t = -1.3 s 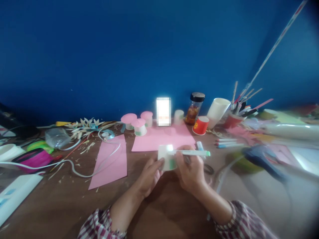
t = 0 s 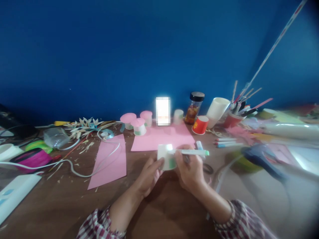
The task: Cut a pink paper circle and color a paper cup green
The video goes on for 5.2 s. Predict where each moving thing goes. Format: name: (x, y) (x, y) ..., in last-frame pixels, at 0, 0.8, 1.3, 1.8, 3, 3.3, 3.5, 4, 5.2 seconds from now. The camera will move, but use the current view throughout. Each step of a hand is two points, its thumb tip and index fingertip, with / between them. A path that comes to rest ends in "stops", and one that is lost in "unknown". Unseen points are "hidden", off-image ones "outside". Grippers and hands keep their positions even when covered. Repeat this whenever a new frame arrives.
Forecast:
green marker with white barrel: (190, 152) (190, 152) (189, 153) (192, 155) (189, 160) (189, 160) (189, 159) (190, 156) (189, 160)
right hand: (177, 152)/(177, 154) (177, 152)/(177, 154) (177, 153)/(176, 156) (178, 153)/(178, 154) (174, 158)/(173, 157) (174, 157)/(173, 157) (175, 156)/(174, 157) (177, 153)/(177, 154) (174, 157)/(174, 156)

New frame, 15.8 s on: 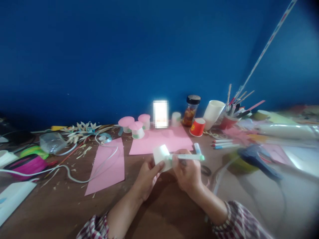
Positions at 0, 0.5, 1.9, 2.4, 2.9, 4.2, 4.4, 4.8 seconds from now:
white paper cup with green patch: (162, 158) (163, 158) (160, 147) (154, 153) (147, 154) (147, 150) (150, 144) (156, 151)
green marker with white barrel: (187, 157) (189, 156) (180, 162) (174, 168) (176, 166) (181, 161) (185, 158) (190, 156)
left hand: (164, 161)/(163, 154) (164, 161)/(163, 154) (147, 151)/(160, 150) (158, 164)/(157, 163) (157, 164)/(151, 158) (155, 156)/(151, 158) (158, 151)/(154, 153) (161, 150)/(159, 153)
right hand: (175, 155)/(174, 157) (177, 155)/(176, 157) (172, 160)/(172, 152) (169, 165)/(166, 159) (177, 166)/(170, 151) (173, 159)/(168, 155) (175, 156)/(171, 154) (178, 154)/(176, 154)

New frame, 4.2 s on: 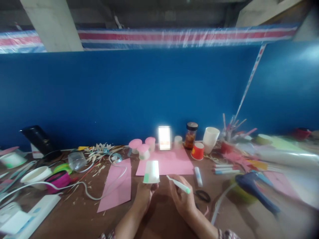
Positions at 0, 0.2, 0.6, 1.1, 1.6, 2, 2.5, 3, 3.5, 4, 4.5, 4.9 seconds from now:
white paper cup with green patch: (152, 172) (154, 166) (159, 173) stops
green marker with white barrel: (179, 185) (183, 182) (186, 180) (184, 183) (182, 186) stops
left hand: (158, 178)/(154, 179) (161, 174)/(157, 175) (163, 173)/(162, 176) (164, 176)/(163, 179) (165, 178)/(163, 179) (165, 177)/(164, 178) (164, 178)/(162, 181) (165, 180)/(162, 183) (166, 180)/(162, 181) (165, 178)/(162, 182) (166, 179)/(164, 181) (166, 181)/(162, 182)
right hand: (172, 182)/(168, 178) (174, 179)/(171, 177) (177, 177)/(175, 178) (175, 181)/(174, 183) (172, 185)/(171, 185) (172, 186)/(172, 185) (171, 187)/(170, 186) (171, 187)/(170, 186) (172, 186)/(171, 185) (171, 187)/(170, 186) stops

